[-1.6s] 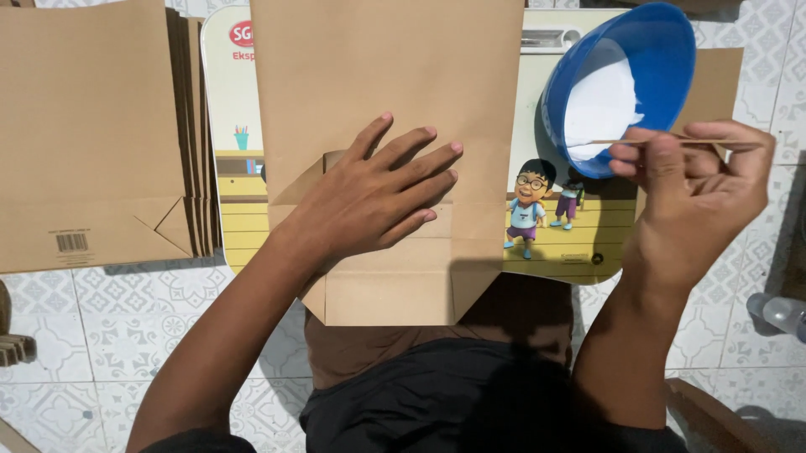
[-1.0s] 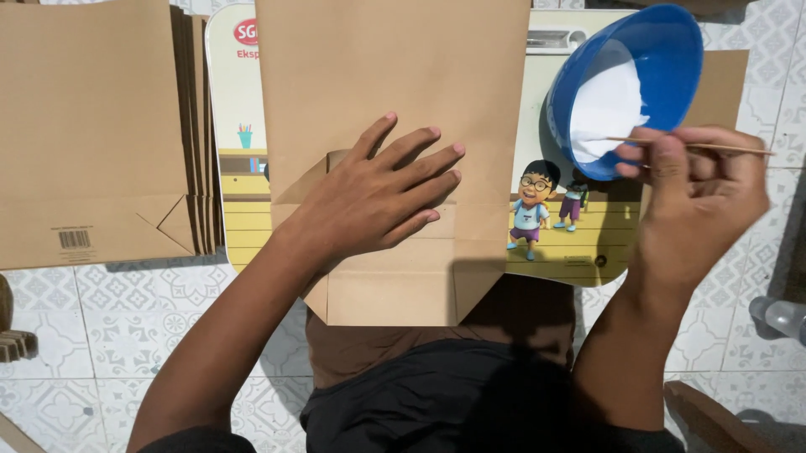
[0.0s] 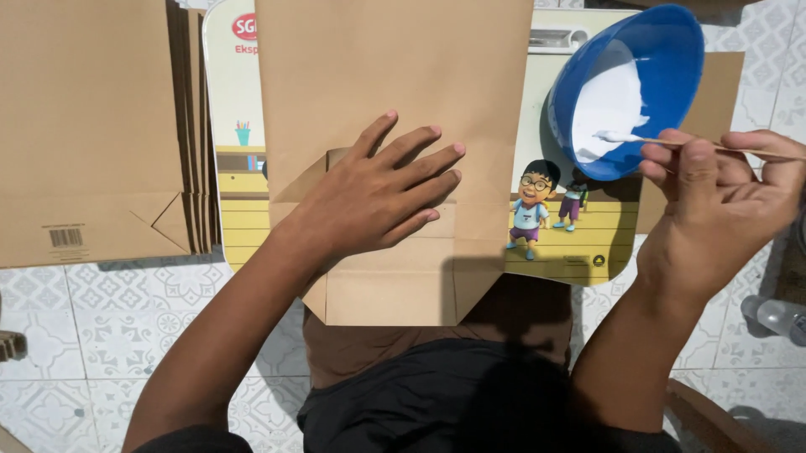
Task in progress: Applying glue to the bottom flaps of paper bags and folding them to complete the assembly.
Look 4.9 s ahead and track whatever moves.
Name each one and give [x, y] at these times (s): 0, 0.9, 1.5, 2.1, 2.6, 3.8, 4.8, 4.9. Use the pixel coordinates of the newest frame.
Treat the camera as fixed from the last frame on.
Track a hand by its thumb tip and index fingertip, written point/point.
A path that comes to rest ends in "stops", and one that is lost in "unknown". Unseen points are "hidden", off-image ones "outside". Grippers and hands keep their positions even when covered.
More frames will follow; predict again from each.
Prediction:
thin wooden glue stick with white tip: [703, 147] [710, 152] [572, 224] [528, 209] [528, 208] [538, 221] [546, 228] [555, 236]
left hand: [440, 211]/[450, 175] [437, 214]/[450, 174] [436, 212]/[448, 185] stops
right hand: [695, 135]/[740, 133] [718, 148]/[734, 147] [557, 215]/[576, 217] [512, 198]/[525, 197] [508, 195]/[522, 195] [522, 211]/[535, 211] [527, 215]/[539, 213] [538, 220]/[547, 218]

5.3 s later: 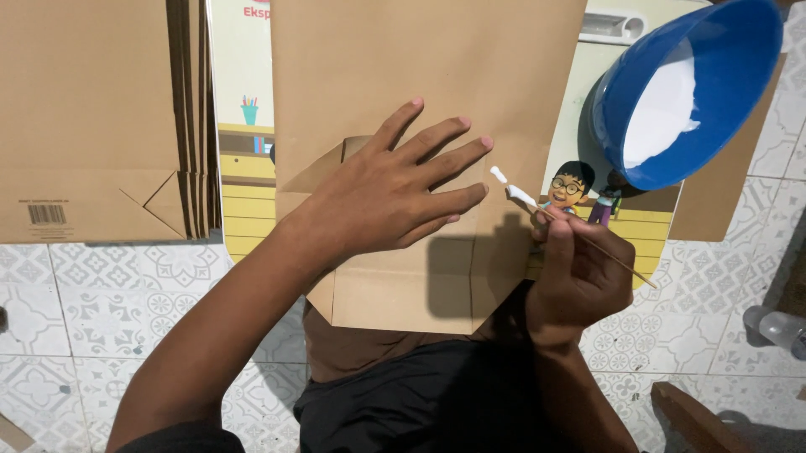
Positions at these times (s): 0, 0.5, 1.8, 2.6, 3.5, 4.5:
thin wooden glue stick with white tip: [582, 237] [607, 258] [470, 319] [421, 198] [400, 204] [410, 200]
left hand: [460, 209]/[475, 186] [460, 210]/[475, 184] [332, 223]/[324, 185] [328, 220]/[301, 188] [334, 220]/[309, 188] [335, 220]/[310, 189]
right hand: [561, 221]/[579, 223] [596, 246]/[598, 240] [455, 333]/[469, 311] [392, 199]/[400, 186] [372, 206]/[378, 192] [384, 197]/[392, 186]

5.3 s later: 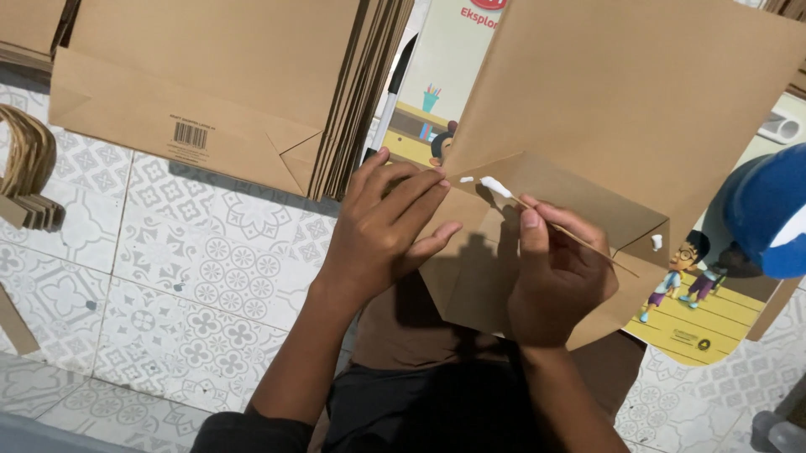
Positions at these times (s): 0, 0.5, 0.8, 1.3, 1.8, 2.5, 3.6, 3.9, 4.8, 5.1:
thin wooden glue stick with white tip: [559, 228] [549, 221] [544, 224] [546, 227] [555, 231] [560, 224] [565, 225] [546, 236] [546, 228] [538, 228]
right hand: [532, 216]/[547, 211] [522, 210]/[536, 204] [516, 213]/[530, 207] [519, 213]/[534, 208] [531, 217]/[545, 213] [535, 212]/[549, 207] [538, 211]/[555, 206] [520, 224]/[535, 221] [518, 215]/[534, 209] [512, 215]/[527, 210]

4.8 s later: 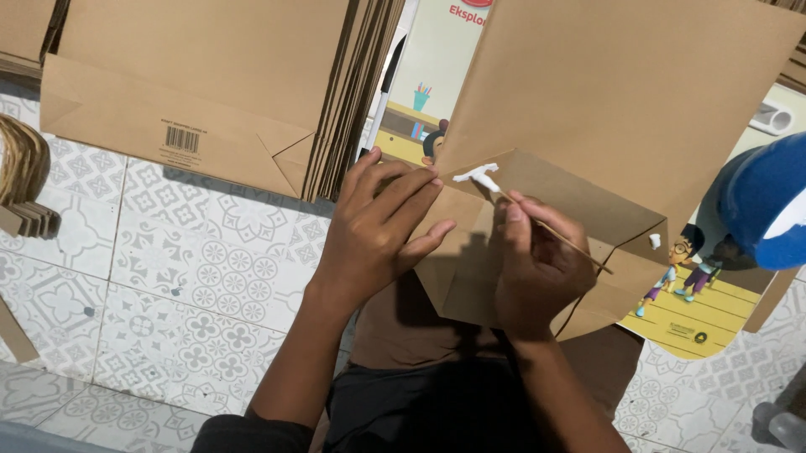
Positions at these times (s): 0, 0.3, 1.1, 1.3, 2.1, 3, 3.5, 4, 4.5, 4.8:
thin wooden glue stick with white tip: [542, 223] [534, 223] [617, 283] [669, 335] [791, 382] outside outside outside outside outside
left hand: [447, 218]/[439, 184] [447, 218]/[439, 184] [449, 216]/[436, 187] [516, 278]/[527, 237] [575, 272]/[610, 224] [566, 269]/[615, 220] [566, 270]/[613, 221] [572, 271]/[614, 221] stops
right hand: [514, 210]/[529, 204] [508, 211]/[522, 205] [594, 272]/[606, 269] [659, 333]/[666, 322] [764, 351]/[754, 344] [790, 258]/outside [788, 251]/outside [787, 251]/[804, 245] [787, 255]/[802, 248] outside

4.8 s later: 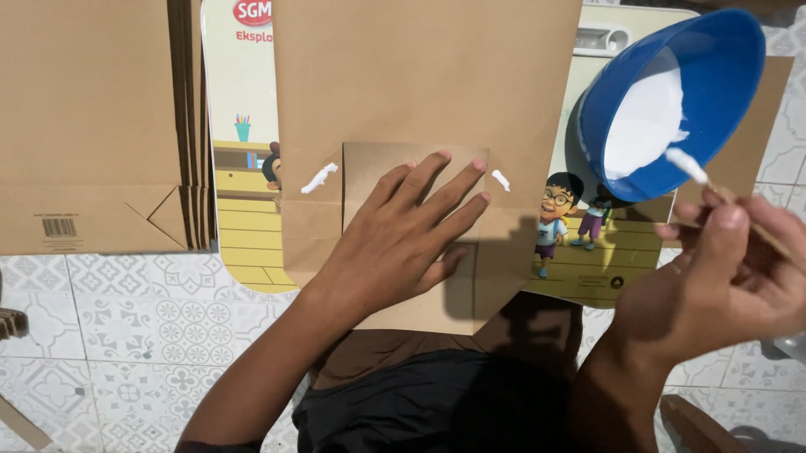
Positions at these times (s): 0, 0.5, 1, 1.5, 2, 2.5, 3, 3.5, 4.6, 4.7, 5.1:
thin wooden glue stick with white tip: [753, 226] [591, 250] [572, 239] [570, 238] [603, 261] [603, 264] [569, 247] [570, 249] [581, 255] [577, 253] [590, 259]
right hand: [733, 203]/[745, 200] [562, 229]/[576, 227] [540, 218]/[554, 216] [542, 220]/[552, 216] [581, 241]/[591, 234] [577, 242]/[587, 236] [544, 225]/[557, 223] [546, 228]/[559, 226] [554, 237]/[565, 230] [550, 236]/[562, 230] [562, 242]/[576, 234]

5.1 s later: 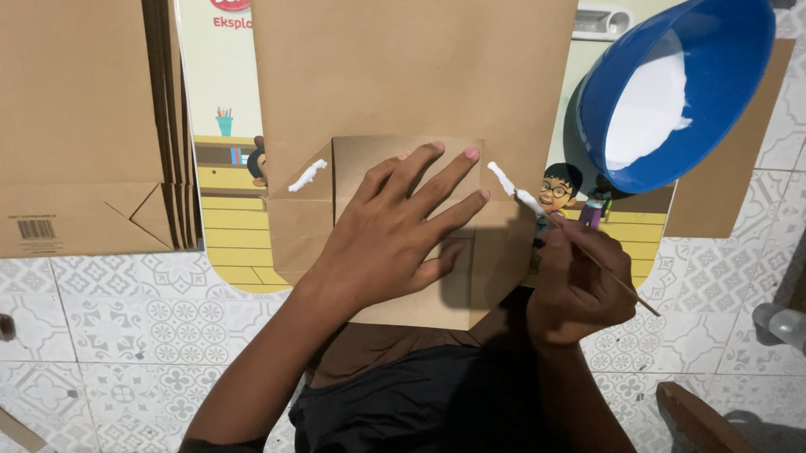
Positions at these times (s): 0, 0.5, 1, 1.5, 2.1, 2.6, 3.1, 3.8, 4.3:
thin wooden glue stick with white tip: [588, 253] [593, 268] [575, 235] [563, 230] [564, 231] [567, 232] [581, 248] stops
right hand: [559, 235]/[573, 227] [565, 246]/[572, 238] [546, 214]/[554, 212] [534, 201]/[546, 201] [535, 203]/[547, 204] [536, 209]/[544, 204] [546, 220]/[553, 214] [554, 224]/[558, 220] [548, 229]/[556, 223]

